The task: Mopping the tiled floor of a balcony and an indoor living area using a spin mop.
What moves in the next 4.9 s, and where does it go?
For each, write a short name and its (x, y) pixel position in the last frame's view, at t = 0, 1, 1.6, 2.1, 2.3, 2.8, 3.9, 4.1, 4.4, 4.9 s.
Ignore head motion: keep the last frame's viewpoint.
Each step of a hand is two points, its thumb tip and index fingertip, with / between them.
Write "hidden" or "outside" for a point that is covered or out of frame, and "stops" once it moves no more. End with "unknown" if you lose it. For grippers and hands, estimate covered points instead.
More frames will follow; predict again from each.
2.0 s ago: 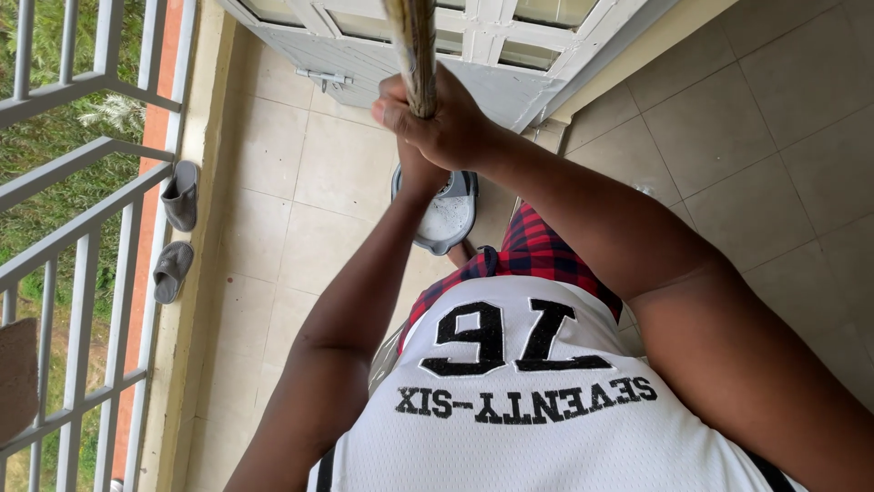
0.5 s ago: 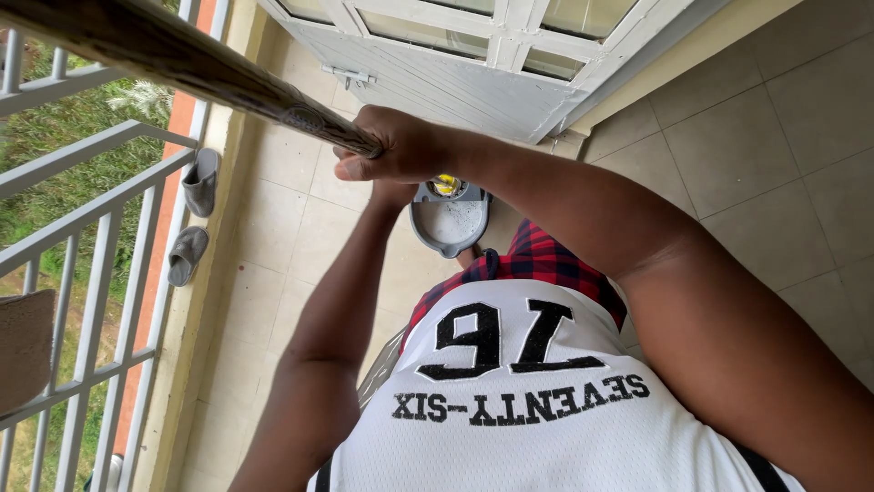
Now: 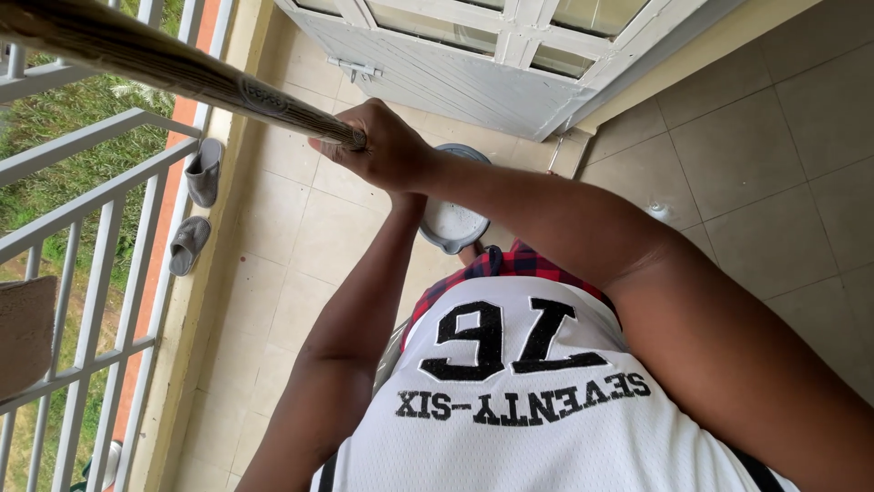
string mop with wood-patterned handle: (350, 137) (386, 161) (387, 109) (437, 140) (438, 141) (436, 109) (381, 106) (406, 91) (431, 75) (446, 48)
left hand: (410, 144)/(389, 135) (436, 151)/(422, 135) (430, 123)/(418, 114) (467, 146)/(443, 114) (468, 147)/(448, 114) (464, 137)/(459, 120) (407, 110)/(406, 114) (423, 101)/(425, 102) (441, 91)/(442, 91) (467, 69)/(458, 62)
right hand: (313, 138)/(350, 149) (359, 184)/(408, 169) (350, 134)/(395, 131) (386, 95)/(425, 110) (372, 75)/(422, 93) (399, 128)/(416, 134) (357, 144)/(384, 140) (380, 129)/(406, 126) (409, 90)/(428, 84) (423, 78)/(459, 74)

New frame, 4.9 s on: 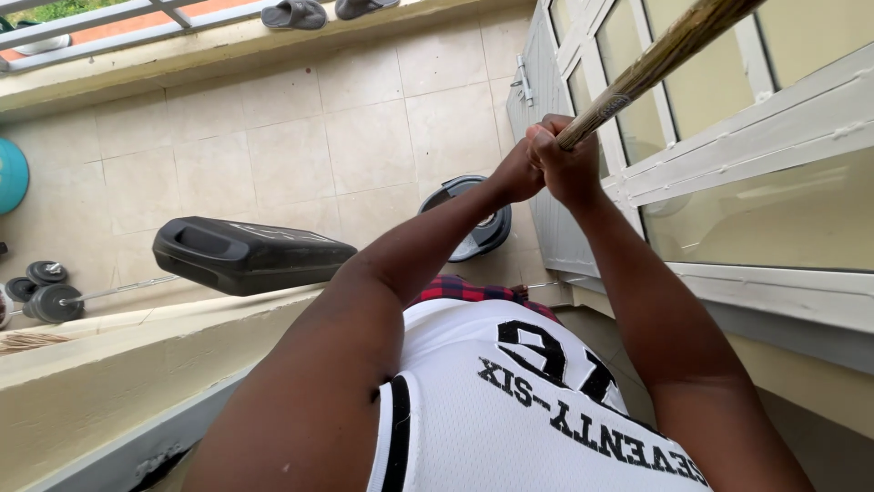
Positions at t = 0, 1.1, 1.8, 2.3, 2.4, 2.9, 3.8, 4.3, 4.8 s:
string mop with wood-patterned handle: (567, 139) (528, 151) (594, 241) (581, 233) (579, 228) (544, 238) outside outside outside
left hand: (562, 167)/(564, 157) (526, 157)/(528, 164) (586, 238)/(592, 232) (567, 218)/(564, 222) (559, 218)/(551, 225) (534, 227)/(529, 233) outside/(612, 473) outside outside
right hand: (536, 131)/(552, 155) (494, 140)/(517, 166) (563, 245)/(577, 261) (566, 241)/(568, 246) (559, 233)/(564, 248) (507, 250)/(520, 267) outside outside outside

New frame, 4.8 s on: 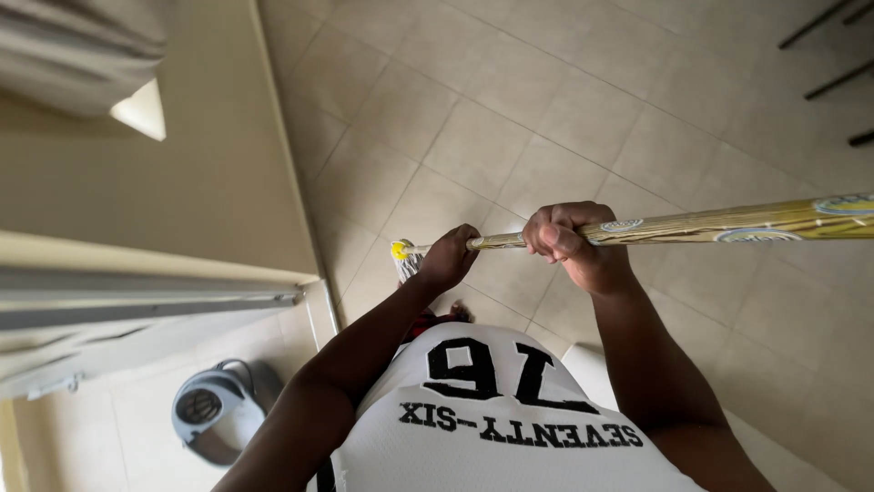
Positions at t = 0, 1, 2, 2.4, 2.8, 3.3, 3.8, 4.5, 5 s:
string mop with wood-patterned handle: (489, 242) (521, 131) (693, 113) (718, 117) (709, 59) (758, 95) (752, 106) (669, 146) (683, 204)
left hand: (478, 247)/(475, 237) (503, 182)/(502, 175) (652, 155)/(661, 143) (679, 155)/(678, 152) (664, 100)/(664, 96) (681, 155)/(678, 156) (693, 155)/(684, 154) (625, 177)/(619, 173) (639, 234)/(639, 233)
right hand: (548, 227)/(570, 249) (682, 93)/(654, 97) (725, 117)/(740, 121) (788, 114)/(773, 119) (781, 33)/(771, 46) outside (866, 63)/(858, 72) (743, 142)/(735, 166) (753, 195)/(735, 207)

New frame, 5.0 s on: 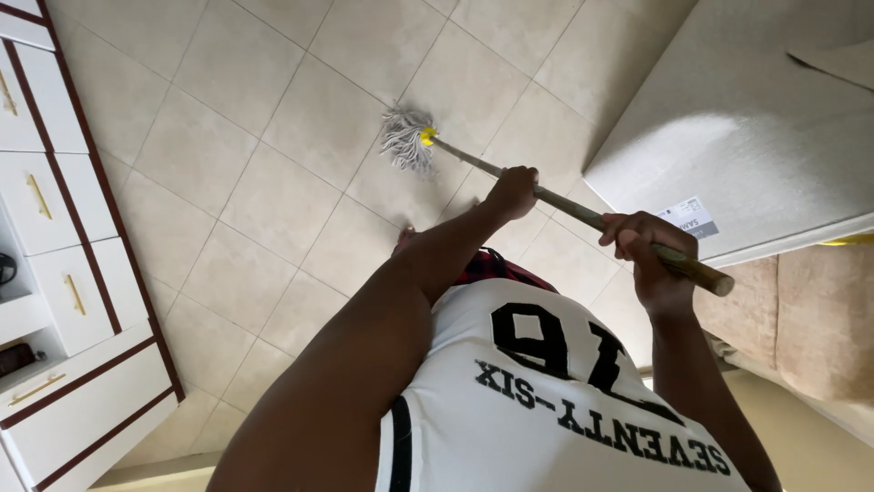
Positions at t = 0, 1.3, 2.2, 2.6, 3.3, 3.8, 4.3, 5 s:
string mop with wood-patterned handle: (541, 194) (412, 272) (502, 301) (507, 315) (505, 291) (433, 281) (449, 291) (487, 313)
left hand: (534, 190)/(531, 186) (434, 251)/(431, 244) (498, 279)/(486, 277) (502, 287)/(490, 284) (503, 271)/(499, 267) (442, 261)/(437, 258) (456, 269)/(452, 264) (491, 295)/(480, 292)
right hand: (616, 239)/(626, 262) (535, 385)/(495, 384) (609, 362)/(602, 349) (642, 407)/(630, 388) (661, 377)/(647, 377) (543, 340)/(535, 338) (504, 411)/(497, 400) (615, 402)/(607, 396)

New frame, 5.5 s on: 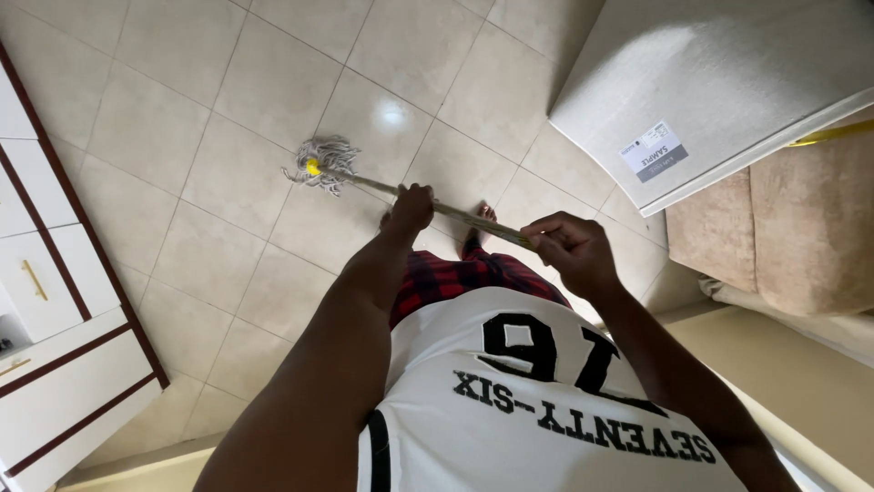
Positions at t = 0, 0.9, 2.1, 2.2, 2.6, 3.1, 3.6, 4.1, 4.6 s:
string mop with wood-patterned handle: (438, 206) (544, 226) (461, 282) (497, 274) (541, 289) (423, 332) (391, 348) (528, 304) (573, 276)
left hand: (434, 200)/(429, 197) (552, 218)/(533, 214) (467, 255)/(458, 254) (504, 246)/(495, 249) (553, 265)/(542, 262) (435, 301)/(430, 300) (402, 317)/(375, 313) (525, 264)/(506, 270) (557, 239)/(548, 236)
right hand: (535, 238)/(529, 233) (715, 272)/(707, 265) (546, 327)/(540, 317) (605, 332)/(599, 322) (701, 334)/(691, 329) (500, 365)/(494, 360) (440, 381)/(436, 377) (637, 361)/(627, 351) (709, 356)/(705, 348)

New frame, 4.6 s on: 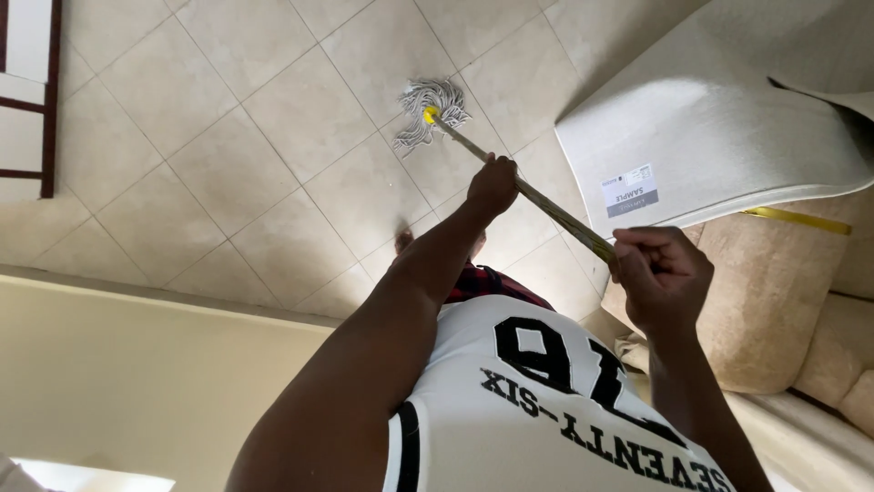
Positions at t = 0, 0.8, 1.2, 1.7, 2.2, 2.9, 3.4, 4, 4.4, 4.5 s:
string mop with wood-patterned handle: (520, 186) (443, 261) (361, 246) (464, 253) (556, 210) (512, 265) (573, 258) (489, 231) (565, 235) (606, 243)
left hand: (517, 180)/(510, 175) (451, 256)/(444, 247) (375, 241)/(367, 236) (466, 250)/(459, 248) (542, 198)/(536, 195) (500, 259)/(486, 259) (555, 243)/(555, 232) (492, 224)/(472, 201) (559, 224)/(531, 202) (595, 235)/(569, 214)
right hand: (617, 243)/(617, 235) (530, 324)/(524, 306) (438, 270)/(435, 266) (562, 273)/(555, 266) (692, 273)/(681, 275) (630, 271)/(625, 270) (703, 320)/(691, 311) (561, 338)/(556, 328) (664, 311)/(656, 302) (721, 323)/(711, 314)

